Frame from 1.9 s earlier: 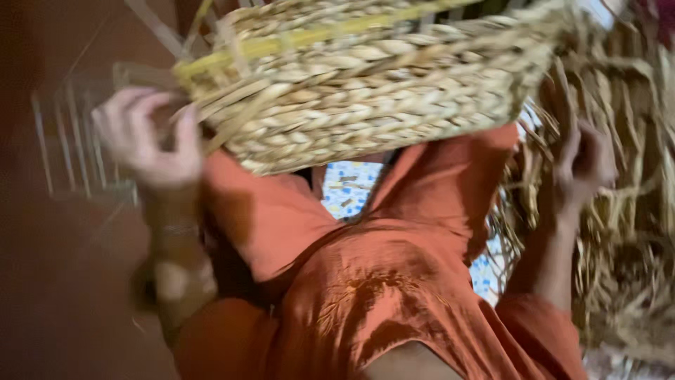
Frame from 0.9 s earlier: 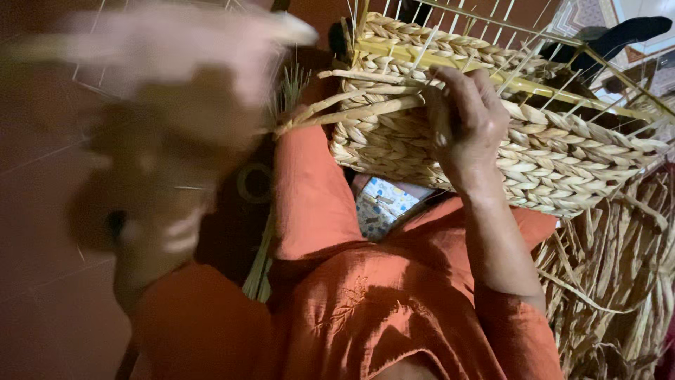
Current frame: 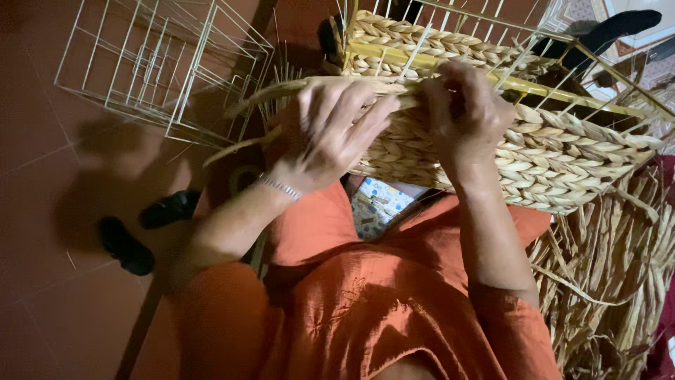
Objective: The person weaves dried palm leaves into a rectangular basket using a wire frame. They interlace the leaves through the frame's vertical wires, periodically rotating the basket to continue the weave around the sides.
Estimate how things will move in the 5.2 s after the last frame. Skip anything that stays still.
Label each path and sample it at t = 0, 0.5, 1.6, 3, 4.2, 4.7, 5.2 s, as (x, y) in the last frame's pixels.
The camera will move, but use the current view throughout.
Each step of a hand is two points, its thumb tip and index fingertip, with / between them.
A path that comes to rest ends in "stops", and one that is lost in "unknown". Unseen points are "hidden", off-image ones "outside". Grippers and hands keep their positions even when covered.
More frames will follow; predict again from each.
woven rectangular basket on a wire frame: (496, 121) (508, 132) (501, 128) (518, 146) (519, 145) (526, 154) (535, 154)
long dried palm leaf strand: (316, 87) (243, 115) (215, 52) (208, 123) (356, 136) (301, 170) (248, 104)
left hand: (389, 111)/(398, 90) (360, 83)/(358, 76) (359, 91)/(349, 67) (399, 128)/(410, 105) (372, 108)/(364, 103) (389, 172)/(367, 129) (300, 119)/(295, 106)
right hand: (433, 79)/(445, 75) (421, 104)/(422, 87) (413, 99)/(420, 98) (423, 103)/(432, 100) (423, 90)/(432, 107) (411, 117)/(427, 104) (413, 114)/(429, 110)

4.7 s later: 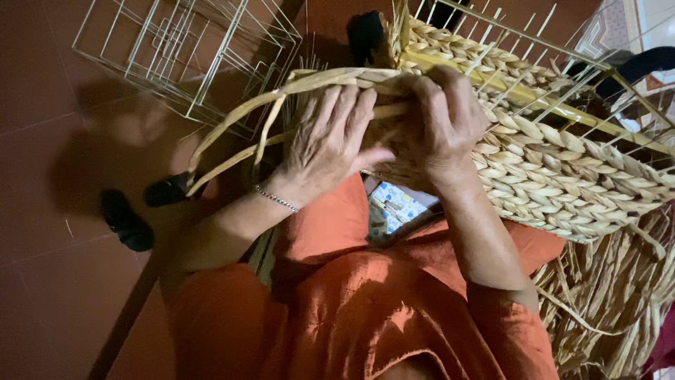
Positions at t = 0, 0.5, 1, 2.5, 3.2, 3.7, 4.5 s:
woven rectangular basket on a wire frame: (517, 142) (526, 142) (531, 140) (528, 138) (510, 138) (489, 146) (496, 138)
long dried palm leaf strand: (290, 136) (242, 57) (422, 15) (575, 137) (547, 124) (515, 114) (430, 85)
left hand: (380, 152)/(361, 103) (288, 71)/(284, 53) (394, 109)/(389, 105) (412, 66)/(431, 45) (386, 72)/(393, 59) (354, 64)/(355, 57) (298, 42)/(301, 38)
right hand: (407, 93)/(423, 79) (408, 92)/(425, 86) (434, 69)/(442, 82) (421, 102)/(427, 67) (558, 175)/(552, 170) (595, 212)/(616, 207) (598, 224)/(626, 216)

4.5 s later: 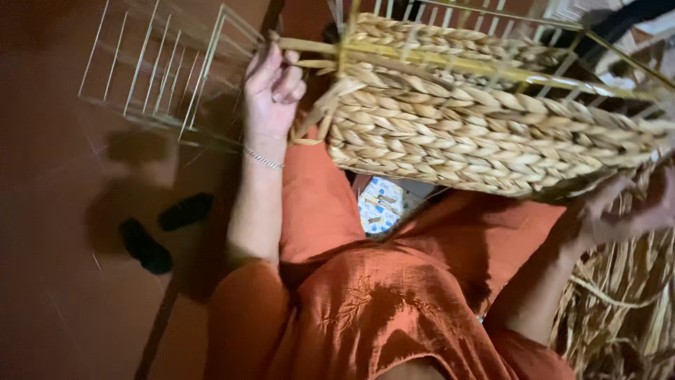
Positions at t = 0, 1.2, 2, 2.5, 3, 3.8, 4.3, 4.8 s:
woven rectangular basket on a wire frame: (490, 111) (488, 96) (528, 63) (389, 20) (361, 36) (331, 64) stops
long dried palm leaf strand: (411, 68) (238, 57) hidden hidden (380, 42) (304, 81) (318, 113) (377, 117)
left hand: (268, 48)/(270, 44) (311, 63)/(299, 53) (315, 54)/(309, 32) (251, 26)/(227, 2) (291, 69)/(260, 48) (276, 86)/(246, 64) (380, 78)/(370, 43) (385, 87)/(390, 72)
right hand: (628, 187)/(660, 173) (391, 60)/(384, 47) outside unknown

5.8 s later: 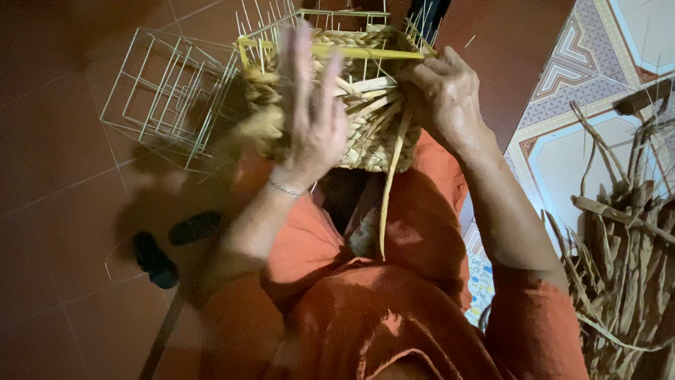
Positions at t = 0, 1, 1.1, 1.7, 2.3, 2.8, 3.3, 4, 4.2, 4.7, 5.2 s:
woven rectangular basket on a wire frame: (332, 93) (328, 98) (327, 99) (328, 94) (328, 89) (332, 90) (336, 92) (349, 98) (350, 104) (351, 99) (352, 99)
long dried palm leaf strand: (395, 164) (358, 184) (431, 36) (302, 42) (293, 42) (367, 17) (406, 16) (422, 41) (427, 37) (411, 82) (464, 110)
left hand: (344, 86)/(343, 44) (386, 135)/(370, 99) (372, 124)/(366, 105) (369, 83)/(371, 67) (371, 89)/(372, 84) (372, 58)/(376, 45) (352, 25)/(352, 30) (360, 66)/(351, 80) (369, 77)/(395, 60) (399, 96)/(407, 93) (387, 98)/(414, 84)
right hand: (407, 82)/(405, 69) (399, 82)/(393, 60) (402, 85)/(396, 67) (403, 73)/(408, 64) (397, 68)/(406, 52) (384, 79)/(387, 57) (366, 99)/(388, 59) (377, 117)/(397, 86) (377, 117)/(398, 86) (391, 103)/(401, 90) (430, 94)/(437, 85)

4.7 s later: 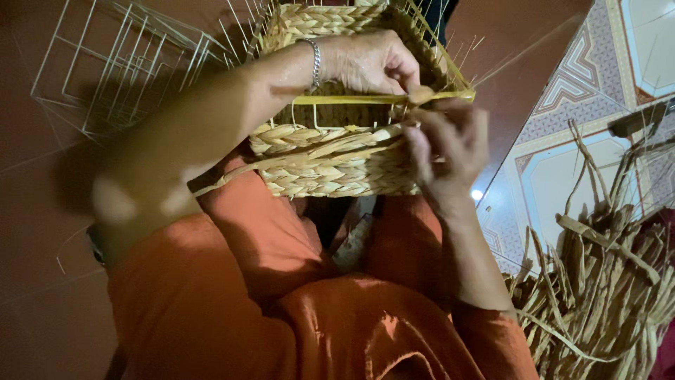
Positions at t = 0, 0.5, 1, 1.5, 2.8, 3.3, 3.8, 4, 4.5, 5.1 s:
long dried palm leaf strand: (422, 95) (476, 132) (400, 94) (401, 106) (391, 98) (384, 106) (362, 107) (359, 105) (361, 98) (488, 149)
left hand: (403, 103)/(411, 100) (390, 105)/(420, 92) (369, 81)/(391, 78) (337, 54)/(362, 19) (368, 113)/(372, 106) (373, 93)/(377, 97) (358, 100)/(341, 111) (343, 109)/(325, 109) (344, 101)/(332, 105) (367, 156)/(359, 119)
right hand: (403, 125)/(415, 111) (444, 116)/(454, 109) (442, 119)/(451, 113) (411, 128)/(419, 117) (415, 155)/(417, 151) (408, 137)/(410, 113) (404, 137)/(404, 119) (395, 136)/(392, 116) (355, 113)/(365, 105) (411, 120)/(416, 114)

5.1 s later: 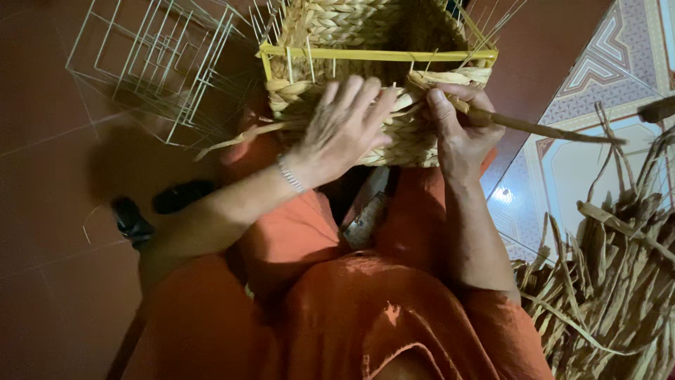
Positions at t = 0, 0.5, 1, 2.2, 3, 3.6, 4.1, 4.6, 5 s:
woven rectangular basket on a wire frame: (374, 78) (371, 76) (370, 76) (365, 76) (367, 75) (365, 72) (369, 69) (368, 66) (373, 64)
long dried palm leaf strand: (517, 125) (495, 114) (467, 124) (415, 111) (418, 160) (435, 156) (452, 154) (459, 149) (471, 153)
left hand: (390, 132)/(385, 93) (389, 81)/(391, 69) (375, 72)/(370, 72) (397, 74)/(420, 60) (425, 67)/(434, 47) (427, 51)/(452, 27) (426, 65)/(461, 9) (429, 50)/(436, 49) (407, 44)/(438, 29)
right hand: (437, 95)/(442, 89) (438, 90)/(442, 93) (427, 98)/(436, 98) (403, 113)/(418, 113) (414, 123)/(412, 100) (429, 94)/(440, 58) (424, 81)/(441, 67) (431, 68)/(442, 46) (436, 69)/(431, 53)

